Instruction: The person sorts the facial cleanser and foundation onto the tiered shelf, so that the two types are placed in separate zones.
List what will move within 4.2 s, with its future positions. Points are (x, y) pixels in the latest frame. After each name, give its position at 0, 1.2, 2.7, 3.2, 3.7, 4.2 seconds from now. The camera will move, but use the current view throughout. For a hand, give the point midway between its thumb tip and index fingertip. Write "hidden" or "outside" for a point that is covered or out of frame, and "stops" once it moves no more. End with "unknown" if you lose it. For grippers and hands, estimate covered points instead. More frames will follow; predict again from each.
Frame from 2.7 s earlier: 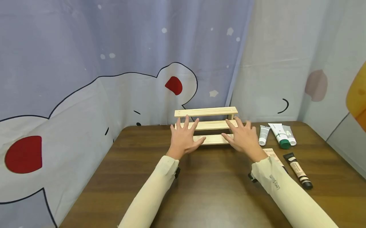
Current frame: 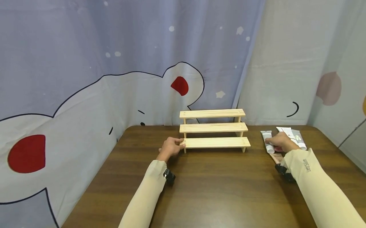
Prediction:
small silver-grey tube: (268, 142) (263, 129) (243, 119) (233, 114) (224, 113) (218, 109)
right hand: (266, 142) (261, 127) (241, 115) (232, 112) (223, 110) (217, 106)

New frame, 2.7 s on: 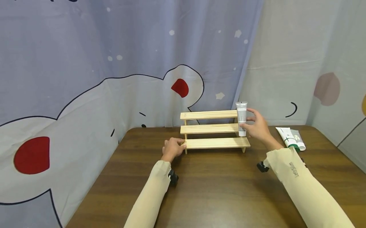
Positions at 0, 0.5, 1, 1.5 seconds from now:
small silver-grey tube: (242, 119) (232, 115) (224, 113) (218, 110)
right hand: (241, 116) (231, 112) (223, 110) (217, 107)

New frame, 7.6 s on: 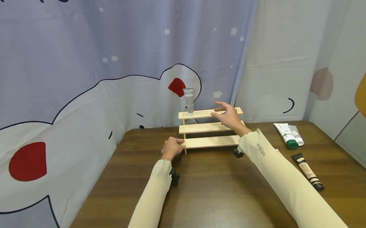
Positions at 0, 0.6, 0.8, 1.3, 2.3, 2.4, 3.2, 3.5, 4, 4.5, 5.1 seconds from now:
right hand: (210, 107) (218, 111) (221, 113) (233, 116) (253, 119) (255, 119) (273, 120) (279, 121) (282, 124) (282, 127) (283, 130)

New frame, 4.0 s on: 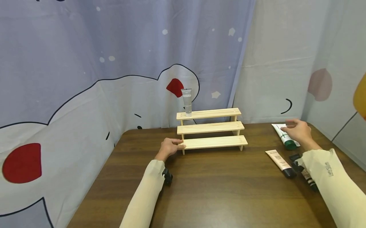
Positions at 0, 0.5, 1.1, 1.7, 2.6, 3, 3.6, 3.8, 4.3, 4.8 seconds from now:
white tube with green cap: (284, 136) (284, 136) (284, 136) (282, 134) (280, 134) (276, 134) (269, 131) (268, 130) (266, 124) (260, 121)
right hand: (280, 125) (280, 127) (281, 130) (278, 132) (274, 132) (270, 131) (263, 127) (262, 126) (260, 122) (254, 119)

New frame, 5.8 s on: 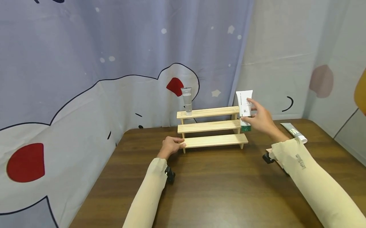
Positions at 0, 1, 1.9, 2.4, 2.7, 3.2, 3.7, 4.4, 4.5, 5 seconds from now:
white tube with green cap: (245, 111) (230, 106) (222, 103) (219, 100) (216, 99) (212, 97) (209, 97) stops
right hand: (241, 108) (227, 103) (220, 100) (217, 98) (213, 98) (210, 95) stops

